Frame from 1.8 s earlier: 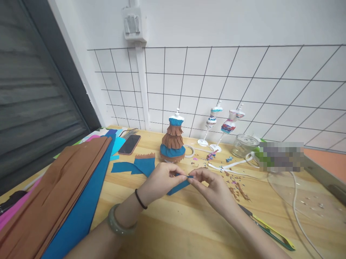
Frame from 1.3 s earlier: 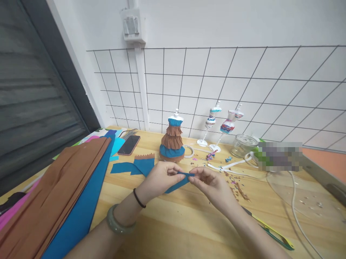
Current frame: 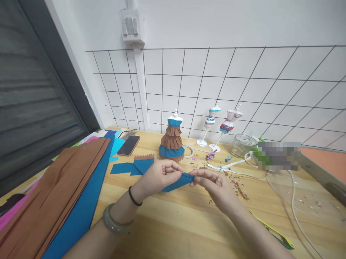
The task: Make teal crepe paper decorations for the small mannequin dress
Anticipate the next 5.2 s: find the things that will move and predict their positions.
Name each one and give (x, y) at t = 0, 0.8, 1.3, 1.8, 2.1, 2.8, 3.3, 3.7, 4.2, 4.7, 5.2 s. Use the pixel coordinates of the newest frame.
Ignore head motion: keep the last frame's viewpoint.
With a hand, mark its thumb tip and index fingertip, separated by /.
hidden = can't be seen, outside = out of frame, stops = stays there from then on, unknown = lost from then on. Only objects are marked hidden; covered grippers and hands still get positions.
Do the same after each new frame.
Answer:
left hand: (182, 175)/(185, 176) (187, 178)/(186, 184) (186, 176)/(182, 186) (183, 174)/(184, 173) (182, 173)/(186, 173) (184, 176)/(185, 174) (186, 178)/(185, 180) (186, 178)/(185, 180) (183, 177)/(183, 178) (185, 178)/(185, 178) (181, 176)/(185, 175)
right hand: (193, 176)/(189, 176) (190, 178)/(188, 174) (189, 178)/(189, 173) (190, 177)/(187, 177) (189, 179)/(187, 175) (189, 178)/(187, 177) (186, 180)/(185, 178) (188, 178)/(187, 179) (189, 178)/(187, 180) (188, 178)/(187, 178) (190, 176)/(188, 177)

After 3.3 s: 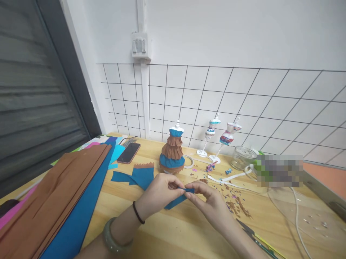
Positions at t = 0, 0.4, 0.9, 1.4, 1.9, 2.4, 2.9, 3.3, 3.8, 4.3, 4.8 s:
right hand: (187, 192)/(185, 190) (189, 190)/(187, 191) (189, 190)/(187, 192) (188, 190)/(187, 190) (191, 189)/(188, 190) (192, 189)/(190, 189) (189, 190)/(189, 191) (189, 191)/(189, 185) (191, 189)/(189, 182) (189, 190)/(188, 184) (191, 189)/(188, 188)

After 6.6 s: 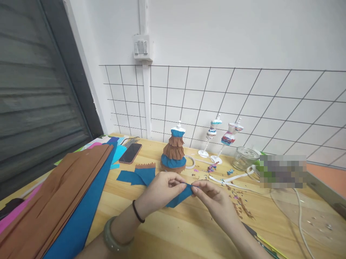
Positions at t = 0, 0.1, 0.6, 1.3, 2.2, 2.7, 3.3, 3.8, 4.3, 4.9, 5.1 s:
long teal crepe paper strip: (177, 199) (177, 199) (176, 195) (179, 194) (181, 189) (181, 190) (181, 199) (150, 204) (143, 206) (144, 208) (145, 208)
left hand: (187, 186)/(188, 188) (187, 186)/(188, 187) (184, 183)/(186, 182) (182, 184)/(187, 184) (188, 188)/(193, 187) (188, 189)/(194, 189) (188, 187)/(193, 185) (145, 220)/(144, 216) (119, 236)/(120, 231) (124, 235)/(124, 232) (125, 236)/(124, 233)
right hand: (193, 188)/(192, 187) (193, 187)/(191, 187) (195, 187)/(190, 184) (196, 188)/(192, 185) (196, 190)/(193, 181) (194, 191)/(189, 190) (194, 190)/(189, 186) (178, 202)/(170, 202) (168, 223)/(164, 221) stops

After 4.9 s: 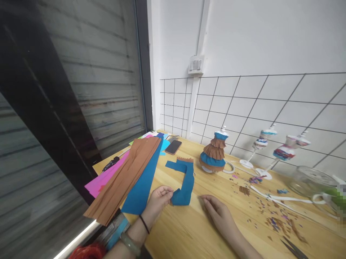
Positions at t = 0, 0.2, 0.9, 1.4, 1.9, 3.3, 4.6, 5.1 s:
long teal crepe paper strip: (188, 183) (189, 183) (190, 183) (193, 171) (203, 196) stops
left hand: (175, 192)/(173, 192) (176, 193)/(173, 193) (173, 191)/(172, 190) (202, 188)/(202, 188) (206, 185)/(208, 185) (207, 189)/(208, 190) stops
right hand: (204, 200)/(200, 200) (204, 200)/(199, 200) (203, 199)/(198, 202) (214, 187)/(208, 187) (212, 190)/(209, 185) (212, 192)/(209, 191) (214, 192)/(212, 192) (216, 192)/(213, 193)

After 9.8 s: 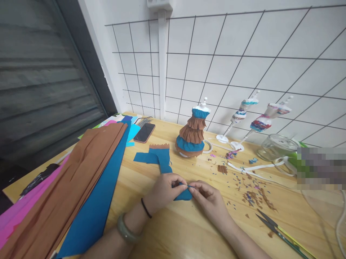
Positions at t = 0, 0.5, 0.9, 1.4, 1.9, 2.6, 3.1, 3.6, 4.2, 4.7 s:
long teal crepe paper strip: (183, 195) (183, 194) (182, 193) (183, 192) (183, 195) (184, 199) (186, 197) (181, 195) (185, 228) (225, 188)
left hand: (185, 186)/(187, 187) (186, 187)/(187, 184) (184, 185)/(188, 183) (182, 184)/(188, 183) (186, 186)/(189, 189) (188, 189)/(187, 197) (189, 187)/(187, 196) (174, 169)/(174, 174) (175, 169)/(177, 172) (178, 171)/(177, 171)
right hand: (190, 188)/(187, 189) (191, 189)/(188, 185) (193, 187)/(190, 186) (194, 188)/(190, 185) (192, 186)/(192, 186) (192, 189)/(192, 184) (193, 187)/(192, 179) (196, 205)/(194, 200) (191, 230)/(178, 189) unknown

